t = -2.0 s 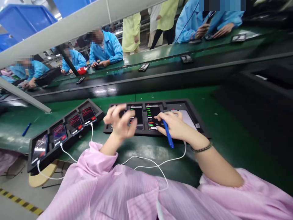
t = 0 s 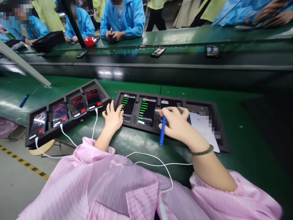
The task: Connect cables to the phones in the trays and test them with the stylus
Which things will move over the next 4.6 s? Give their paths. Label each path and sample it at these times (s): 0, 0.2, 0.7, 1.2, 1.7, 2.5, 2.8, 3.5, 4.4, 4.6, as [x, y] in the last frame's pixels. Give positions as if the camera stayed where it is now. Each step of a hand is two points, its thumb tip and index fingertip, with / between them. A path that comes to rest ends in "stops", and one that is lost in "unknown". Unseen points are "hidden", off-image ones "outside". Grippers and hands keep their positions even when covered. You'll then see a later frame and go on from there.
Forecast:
blue stylus: [163, 131] [187, 125] [233, 135] [166, 112] [162, 110] [164, 113] [155, 116] [148, 108] [146, 110] [146, 123]
left hand: [121, 112]/[121, 106] [122, 111]/[122, 104] [132, 105]/[128, 93] [136, 103]/[131, 87] [134, 102]/[130, 86] [133, 101]/[129, 87] [133, 102]/[129, 88] [134, 104]/[127, 90] [132, 104]/[126, 90] [126, 103]/[122, 91]
right hand: [161, 124]/[159, 119] [183, 119]/[186, 114] [213, 126]/[213, 126] [167, 112]/[173, 109] [166, 112]/[173, 108] [168, 111]/[174, 110] [159, 112]/[163, 111] [146, 107]/[151, 105] [145, 110]/[150, 106] [145, 117]/[146, 114]

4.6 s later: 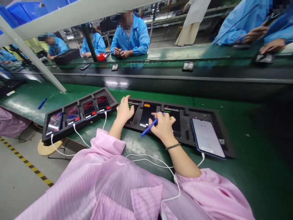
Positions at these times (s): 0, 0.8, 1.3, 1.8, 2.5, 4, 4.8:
blue stylus: [151, 126] [268, 180] [279, 166] [263, 158] outside outside outside
white charging cable: [165, 167] [165, 167] [165, 167] [165, 167] [165, 167] [187, 182] [188, 182]
left hand: [132, 108]/[130, 97] [126, 125]/[125, 118] [158, 143]/[160, 140] [203, 163]/[186, 162] [207, 163]/[191, 165] [207, 160]/[192, 165] [207, 159]/[195, 164]
right hand: [150, 121]/[151, 118] [231, 140]/[211, 137] [234, 140]/[236, 141] [226, 134]/[212, 136] [232, 153]/[235, 154] [232, 151]/[230, 156] [249, 156]/[223, 151]

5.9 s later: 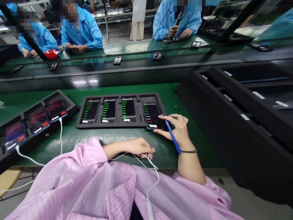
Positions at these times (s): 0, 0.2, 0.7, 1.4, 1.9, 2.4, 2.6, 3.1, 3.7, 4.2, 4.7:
blue stylus: [173, 136] [170, 136] [175, 138] [165, 124] [174, 118] [171, 114] [170, 112] [170, 113] [172, 114] [168, 116] [150, 113]
white charging cable: [149, 167] [133, 158] [98, 134] [98, 139] stops
left hand: [161, 151]/[150, 158] [135, 138]/[128, 147] [95, 120]/[93, 128] [102, 128]/[101, 138] [111, 127]/[109, 136] [111, 125]/[111, 135] stops
right hand: [154, 127]/[159, 117] [152, 128]/[156, 119] [157, 124]/[155, 120] [152, 116]/[151, 112] [164, 104]/[160, 108] [162, 101]/[157, 107] [160, 101]/[155, 106] [162, 102]/[156, 106] [164, 100]/[157, 108] [160, 105]/[156, 109] [141, 109]/[150, 108]

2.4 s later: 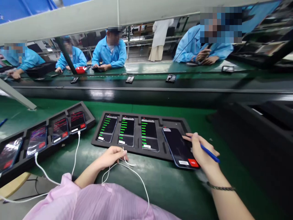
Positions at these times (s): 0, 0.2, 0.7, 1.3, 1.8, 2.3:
blue stylus: [206, 151] [204, 148] [205, 150] [210, 153] [202, 153] [175, 143]
right hand: [193, 132]/[183, 136] [190, 131]/[182, 135] [192, 132]/[182, 134] [199, 132]/[184, 138] [191, 136]/[183, 139] [164, 136]/[175, 136]

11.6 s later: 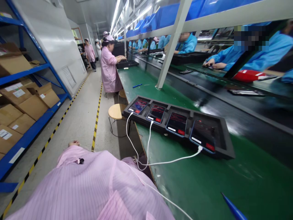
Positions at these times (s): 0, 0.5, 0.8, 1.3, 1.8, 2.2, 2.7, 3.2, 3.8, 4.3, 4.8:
blue stylus: hidden hidden hidden [207, 161] [212, 161] [209, 156] [204, 158] [178, 160] [176, 161] [181, 166] [234, 173]
white charging cable: [169, 162] [169, 162] [169, 162] [165, 164] [174, 168] [173, 167] [165, 165] [152, 165] [151, 164] [155, 165] [130, 138]
white charging cable: [148, 145] [148, 145] [148, 145] [148, 145] [148, 145] [148, 145] [148, 145] [147, 143] [146, 143] [152, 153] [135, 131]
white charging cable: [130, 140] [130, 140] [130, 140] [132, 141] [131, 140] [131, 142] [130, 145] [136, 145] [134, 141] [139, 155] [127, 136]

